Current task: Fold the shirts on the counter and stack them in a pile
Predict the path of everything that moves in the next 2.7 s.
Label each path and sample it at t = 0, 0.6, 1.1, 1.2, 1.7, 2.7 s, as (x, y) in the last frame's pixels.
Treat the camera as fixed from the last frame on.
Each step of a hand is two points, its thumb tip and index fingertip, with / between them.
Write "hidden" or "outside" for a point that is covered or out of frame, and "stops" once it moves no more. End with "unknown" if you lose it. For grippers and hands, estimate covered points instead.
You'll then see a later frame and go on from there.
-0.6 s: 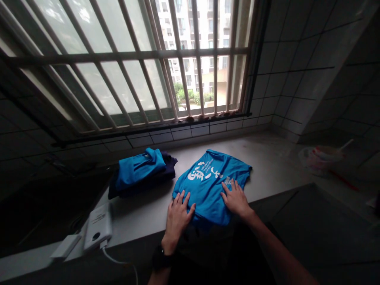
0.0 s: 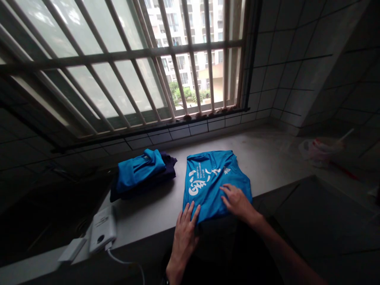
blue T-shirt with white print: (214, 184) (211, 194) (204, 182) (203, 181) (204, 188) (210, 180)
left hand: (194, 227)/(200, 205) (181, 230)/(191, 223) (187, 182)/(186, 172) (189, 188)/(190, 179) (202, 210)/(196, 198) (199, 177)/(197, 172)
right hand: (224, 198)/(219, 188) (239, 216)/(228, 215) (218, 182)/(213, 171) (214, 192)/(209, 182) (221, 185)/(215, 181) (222, 177)/(222, 170)

